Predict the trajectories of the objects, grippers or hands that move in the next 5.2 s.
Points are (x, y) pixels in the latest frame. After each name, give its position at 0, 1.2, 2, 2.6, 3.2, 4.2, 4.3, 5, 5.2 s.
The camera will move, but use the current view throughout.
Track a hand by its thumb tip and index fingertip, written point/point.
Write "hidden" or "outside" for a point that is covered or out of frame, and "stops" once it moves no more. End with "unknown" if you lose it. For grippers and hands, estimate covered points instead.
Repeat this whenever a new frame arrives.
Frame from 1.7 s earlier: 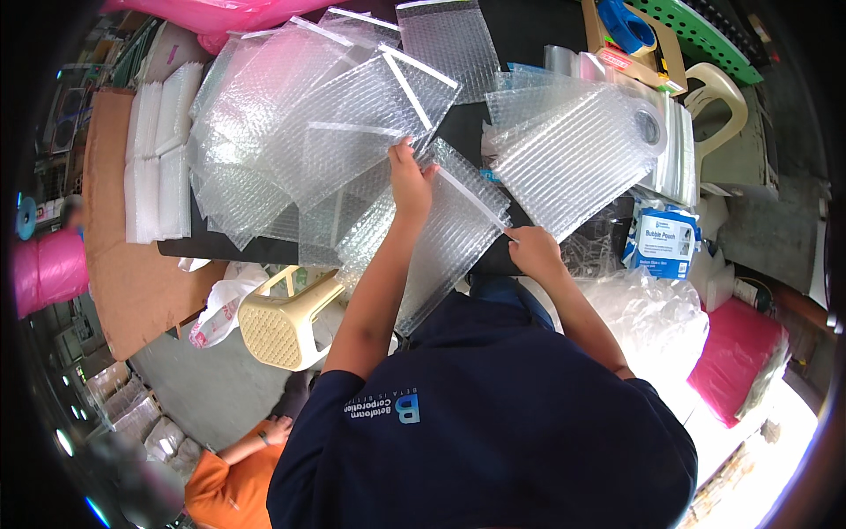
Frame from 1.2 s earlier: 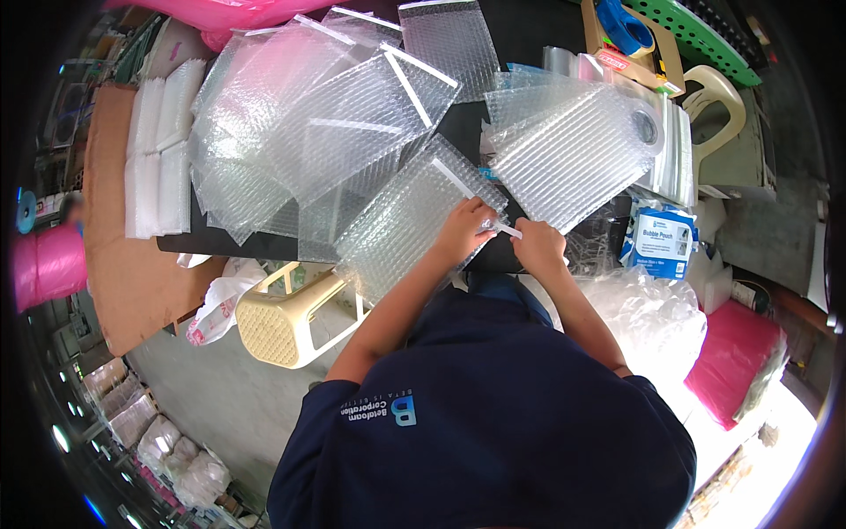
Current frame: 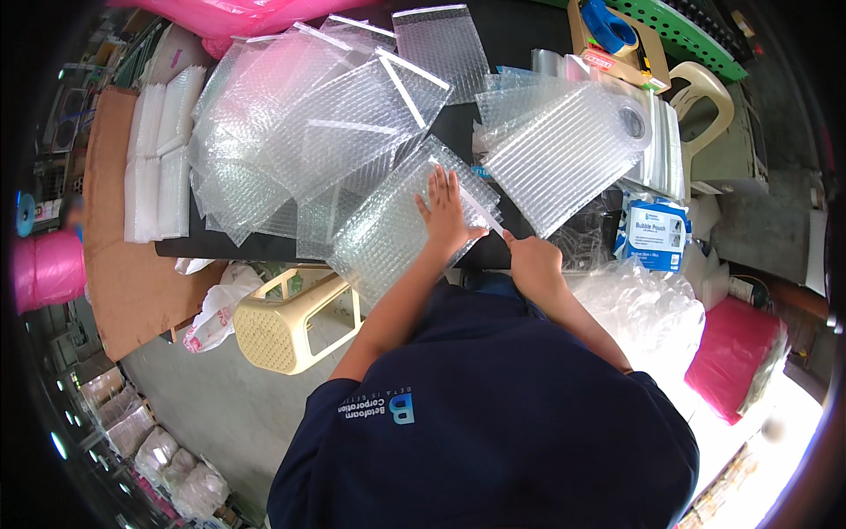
clear bubble pouch: hidden hidden (424, 222) (451, 202) (447, 197) (420, 219) (419, 221) (433, 219) (430, 220)
right hand: (522, 255)/(506, 231) (517, 247)/(507, 232) (487, 230)/(491, 228) (483, 214)/(483, 210) (481, 217)/(472, 210) (504, 239)/(502, 217) (504, 240)/(500, 216) (500, 245)/(491, 212) (503, 235)/(494, 208)

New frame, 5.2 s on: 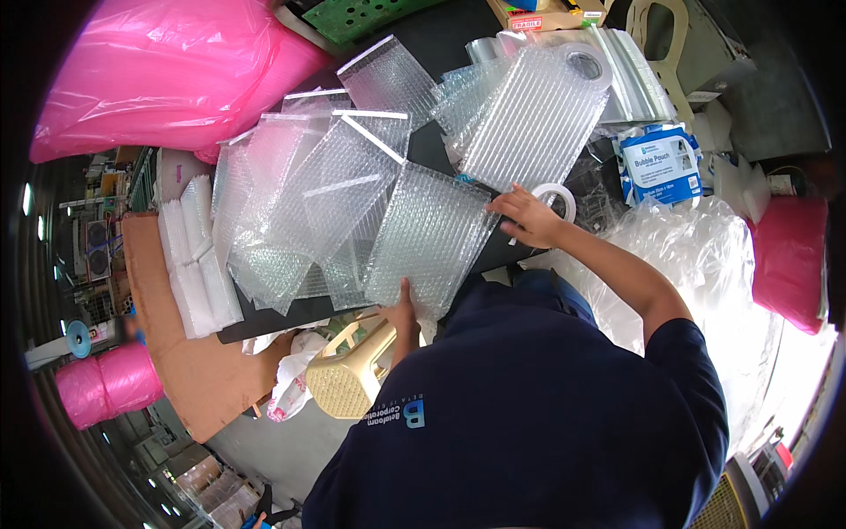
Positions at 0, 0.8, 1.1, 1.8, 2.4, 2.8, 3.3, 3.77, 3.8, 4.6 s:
clear bubble pouch: (428, 241) (418, 221) (525, 110) (551, 115) stops
white tape roll: (553, 205) (557, 228) (601, 227) (591, 192) (604, 198) stops
stack of small bubble pouches: hidden hidden hidden (369, 188) (373, 223) (390, 225) (380, 211) (391, 229) (382, 229) (304, 282)
small clear bubble pouch: (390, 81) (390, 81) (390, 81) (390, 81) (390, 81) (390, 81) (390, 81) (416, 76) (407, 78) hidden
left hand: (402, 284)/(377, 303) (379, 274)/(366, 268) (486, 138)/(452, 142) (354, 191)/(315, 173) (340, 242)/(332, 224) (347, 250)/(348, 239) (359, 247)/(330, 227) (369, 262)/(356, 250) (356, 264)/(347, 251) (307, 327)/(295, 316)
right hand: (510, 229)/(490, 207) (570, 213)/(562, 205) (616, 228)/(617, 214) (576, 199)/(595, 176) (426, 183)/(447, 173) (431, 168)/(427, 168) (399, 155)/(394, 138) (422, 79)/(429, 76) (424, 80)/(428, 76) (256, 160)/(256, 150)

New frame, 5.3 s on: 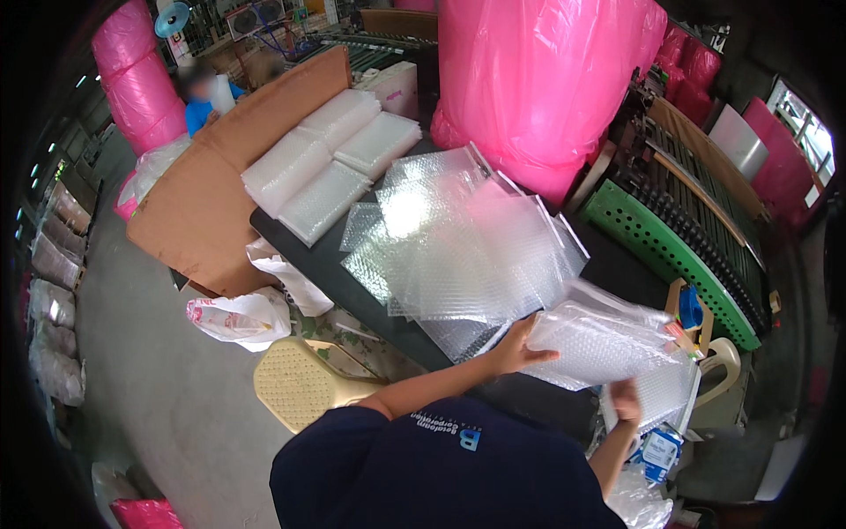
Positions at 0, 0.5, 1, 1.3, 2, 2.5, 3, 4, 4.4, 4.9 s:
stack of small bubble pouches: (601, 341) (573, 378) (580, 354) (545, 375) (556, 391) (548, 392) (539, 383) stops
stack of large bubble pouches: hidden hidden hidden hidden hidden hidden (466, 210) (478, 227) (552, 237) (548, 308)
left hand: (555, 358)/(556, 316) (540, 381)/(553, 342) (533, 385)/(539, 363) (368, 232)/(365, 228) (307, 219)/(303, 204) (437, 187)/(431, 176) (447, 200)/(448, 197) (470, 207)/(471, 212) (525, 251)/(521, 212) (533, 332)/(545, 314)
right hand: (623, 376)/(628, 346) (561, 398)/(576, 382) (573, 394)/(588, 377) (554, 400)/(574, 386) (568, 413)/(583, 406) (557, 416)/(586, 400) (537, 292)/(568, 298) (513, 292)/(521, 300) (579, 287)/(591, 279) (558, 366)/(580, 357)

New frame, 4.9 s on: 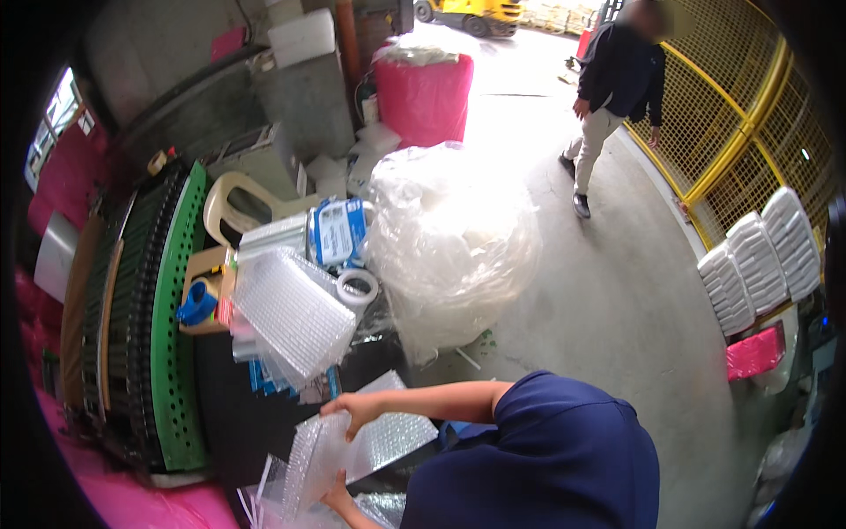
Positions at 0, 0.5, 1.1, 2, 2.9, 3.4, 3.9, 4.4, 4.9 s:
stack of small bubble pouches: (387, 426) (387, 426) (387, 426) (387, 426) (363, 441) (357, 489) stops
stack of large bubble pouches: (311, 469) (299, 484) (283, 422) outside outside stops
left hand: (342, 469)/(317, 466) (337, 471)/(316, 475) (321, 477)/(296, 493) outside outside outside outside outside outside
right hand: (350, 441)/(322, 422) (350, 444)/(319, 416) (323, 425)/(308, 413) outside (381, 409)/(347, 372) (326, 497)/(308, 488) outside (311, 513)/(275, 478) (284, 511)/(287, 515)

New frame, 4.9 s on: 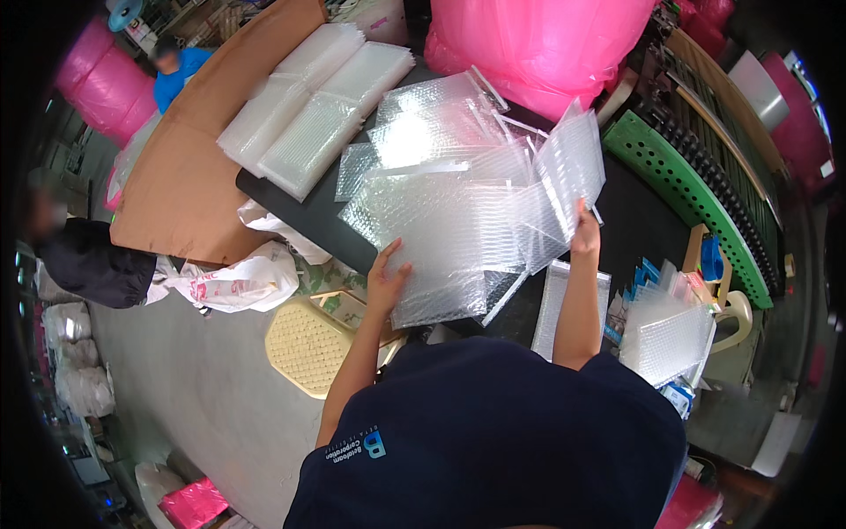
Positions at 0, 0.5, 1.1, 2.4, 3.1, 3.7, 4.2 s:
stack of clear bubble pouches: (430, 245) (429, 228) (412, 218) (596, 311) (584, 332) (610, 338) (603, 334)
left hand: (411, 263)/(395, 236) (394, 245)/(394, 230) (364, 241)/(376, 228) (524, 275)/(529, 255) (553, 336)/(531, 305) (522, 325)/(515, 267) (547, 314)/(569, 284)
right hand: (573, 200)/(563, 194) (546, 225)/(584, 242) (558, 206)/(548, 194) (580, 330)/(601, 300) (590, 342)/(611, 327) (578, 351)/(613, 331) (591, 358)/(630, 343)

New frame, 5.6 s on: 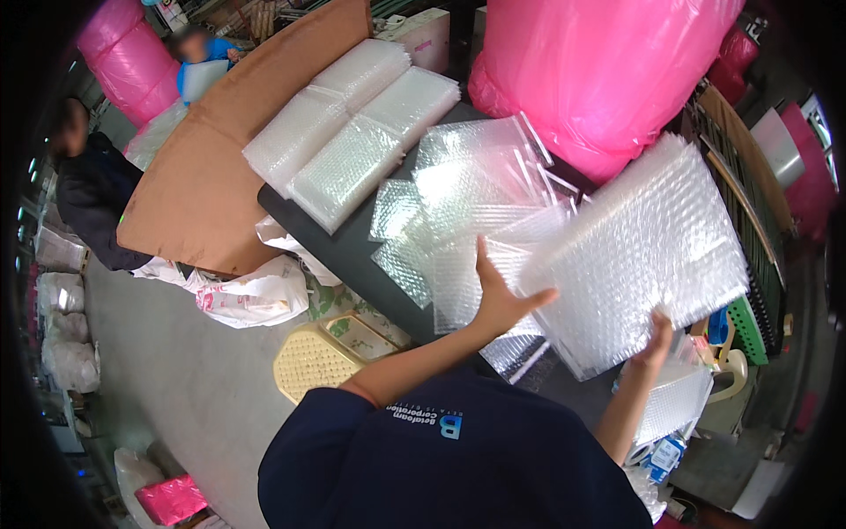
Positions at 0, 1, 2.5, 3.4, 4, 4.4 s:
stack of clear bubble pouches: (637, 258) (421, 81) (434, 102) stops
bunch of clear bubble pouches: hidden hidden (494, 289) (555, 328) (533, 276) (565, 276)
clear bubble pouch: (594, 257) (594, 257) (594, 257) (594, 257) (586, 254) (544, 348)
left hand: (550, 288)/(478, 242) (397, 99)/(387, 108) (461, 312)/(461, 280) (524, 330)/(545, 322) (510, 302)/(498, 270) (545, 297)/(543, 279)
right hand: (652, 316)/(651, 305) (565, 215)/(569, 211) (529, 335)/(542, 308) (606, 325)/(603, 315) (567, 301)/(572, 284) (603, 352)/(600, 333)

